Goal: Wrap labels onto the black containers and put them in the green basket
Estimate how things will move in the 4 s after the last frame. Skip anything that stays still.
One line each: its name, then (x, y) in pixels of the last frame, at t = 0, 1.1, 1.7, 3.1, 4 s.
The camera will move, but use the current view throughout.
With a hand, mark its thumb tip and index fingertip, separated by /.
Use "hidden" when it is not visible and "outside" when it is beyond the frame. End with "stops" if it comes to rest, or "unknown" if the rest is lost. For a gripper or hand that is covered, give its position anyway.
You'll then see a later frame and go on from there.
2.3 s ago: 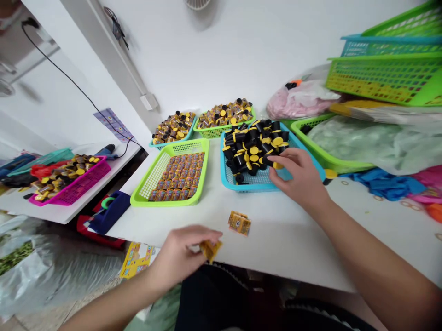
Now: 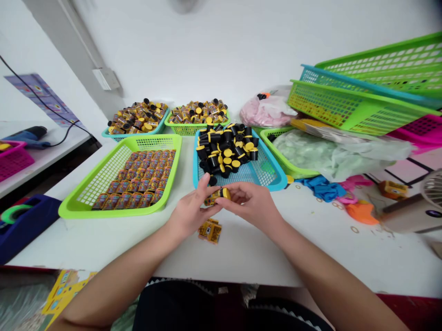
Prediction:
black container with yellow lid: (221, 195) (214, 197) (211, 198) hidden (175, 149)
yellow printed label: (212, 199) hidden (209, 205) hidden (175, 150)
black container with yellow lid: hidden hidden hidden (268, 162) (256, 168)
small stack of yellow printed labels: (210, 231) (210, 231) (210, 231) (210, 231) (203, 219)
left hand: (221, 205)/(207, 173) (225, 208)/(191, 163) (220, 204)/(212, 167) (187, 158)/(186, 158) (194, 230)/(208, 220)
right hand: (217, 200)/(223, 192) (218, 212)/(213, 199) (211, 213)/(206, 198) (262, 163)/(265, 155) (254, 170)/(252, 162)

